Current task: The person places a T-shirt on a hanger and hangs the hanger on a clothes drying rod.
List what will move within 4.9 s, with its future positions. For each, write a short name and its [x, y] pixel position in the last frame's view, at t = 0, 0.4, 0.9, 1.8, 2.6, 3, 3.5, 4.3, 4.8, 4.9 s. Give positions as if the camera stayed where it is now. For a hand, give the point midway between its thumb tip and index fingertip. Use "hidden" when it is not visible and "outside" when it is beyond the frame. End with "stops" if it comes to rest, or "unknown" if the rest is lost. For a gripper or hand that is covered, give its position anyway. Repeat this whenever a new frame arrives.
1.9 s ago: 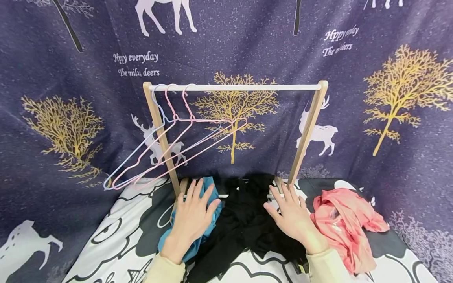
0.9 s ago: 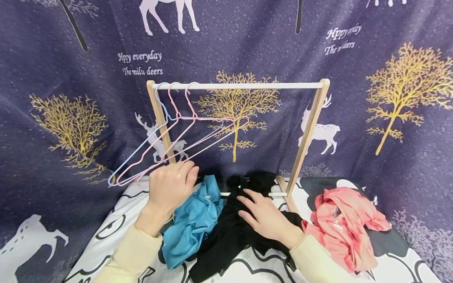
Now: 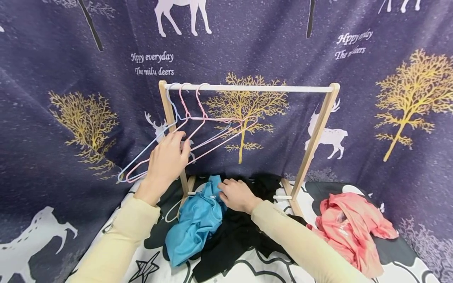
blue T-shirt: [197, 222] [197, 222] [197, 226] [196, 226] [196, 224] [194, 224] [195, 222] [209, 219] [220, 215] [222, 215]
pink hanger: [202, 138] [203, 140] [203, 139] [202, 139] [200, 162] [201, 166] [203, 167] [210, 170] [214, 173] [216, 174]
left hand: [185, 138] [191, 148] [190, 149] [181, 151] [177, 170] [176, 175] [177, 176] [183, 179] [187, 182] [187, 183]
right hand: [218, 193] [212, 184] [206, 179] [206, 184] [210, 192] [212, 185] [222, 177] [264, 164] [290, 160] [293, 159]

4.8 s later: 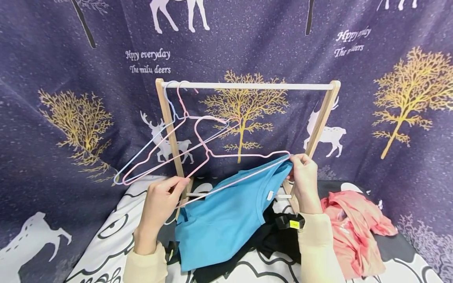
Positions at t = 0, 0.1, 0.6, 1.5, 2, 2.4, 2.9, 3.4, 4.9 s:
blue T-shirt: [225, 218] [227, 218] [227, 219] [230, 220] [230, 222] [233, 220] [236, 220] [239, 220] [251, 204]
pink hanger: [214, 173] [216, 174] [227, 178] [231, 179] [232, 182] [241, 185] [250, 189] [254, 190] [280, 179]
left hand: [186, 183] [186, 184] [199, 188] [205, 186] [204, 185] [215, 189] [225, 192] [231, 193] [239, 228]
right hand: [291, 159] [293, 158] [301, 163] [289, 168] [279, 172] [267, 171] [256, 174] [257, 181] [291, 168]

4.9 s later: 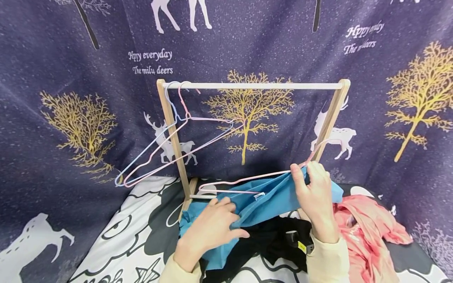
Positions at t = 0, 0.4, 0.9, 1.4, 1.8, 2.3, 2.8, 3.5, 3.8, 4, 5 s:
blue T-shirt: [253, 208] [252, 206] [247, 208] [244, 208] [241, 210] [243, 212] [239, 215] [236, 215] [234, 214] [234, 213] [237, 210]
pink hanger: [285, 183] [284, 182] [282, 184] [279, 185] [267, 188] [260, 191] [247, 196] [241, 196] [235, 193] [239, 190] [255, 182]
left hand: [242, 234] [218, 216] [202, 200] [197, 186] [204, 191] [219, 196] [224, 202] [222, 196] [214, 191] [209, 189] [198, 196]
right hand: [296, 172] [299, 172] [293, 174] [287, 176] [271, 179] [261, 182] [247, 189] [248, 187] [257, 182] [263, 180] [288, 175]

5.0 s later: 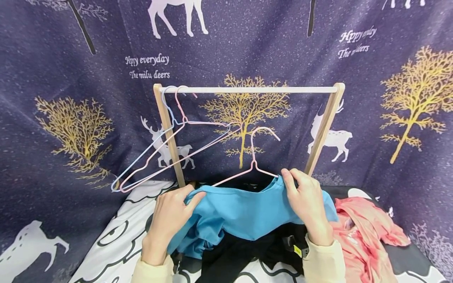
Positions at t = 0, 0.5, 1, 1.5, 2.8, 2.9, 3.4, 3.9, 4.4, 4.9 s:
blue T-shirt: [235, 214] [235, 212] [234, 211] [231, 207] [228, 207] [227, 207] [227, 206] [223, 202] [216, 194] [202, 183]
pink hanger: [253, 186] [250, 182] [244, 178] [235, 173] [230, 173] [230, 173] [230, 172] [228, 167] [219, 153] [205, 135]
left hand: [195, 200] [194, 198] [188, 197] [182, 194] [176, 193] [176, 193] [175, 193] [178, 189] [169, 178] [157, 159]
right hand: [286, 178] [290, 176] [305, 176] [316, 171] [311, 144] stops

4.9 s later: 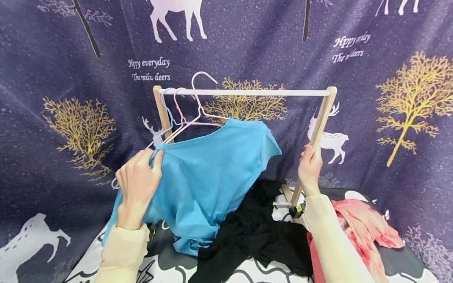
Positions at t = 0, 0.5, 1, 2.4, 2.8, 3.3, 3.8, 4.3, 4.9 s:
pink hanger: [202, 135] [203, 136] [205, 144] stops
pink hanger: [180, 138] [180, 138] [180, 138] [180, 142] [179, 142] [176, 135] [162, 141] [154, 152] [143, 155]
left hand: [155, 157] [160, 157] [165, 167] [155, 151] [152, 151] [145, 147] [135, 160] [125, 176] [111, 179]

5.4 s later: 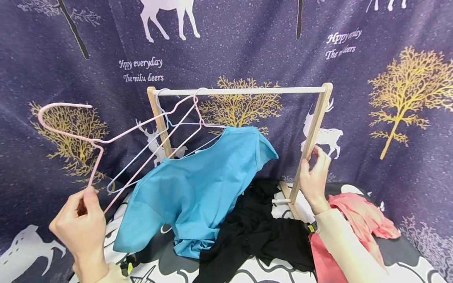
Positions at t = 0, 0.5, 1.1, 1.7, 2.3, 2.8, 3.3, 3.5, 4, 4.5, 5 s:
pink hanger: [122, 161] [106, 165] [119, 167] [151, 169] [170, 170] [182, 172] [205, 180] [208, 179] [218, 175] [240, 178] [240, 176]
black T-shirt: [249, 231] [249, 231] [249, 231] [248, 229] [249, 227] [255, 228] [262, 224] [263, 221] [257, 220] stops
left hand: [87, 190] [67, 198] [82, 194] [113, 187] [131, 187] [145, 189] [168, 190] [171, 188] [184, 188] [206, 192] [207, 193]
right hand: [309, 153] [271, 177] [242, 187] [245, 189] [272, 176] [290, 187] [298, 157] [292, 147] [284, 142] [274, 150] [272, 161]

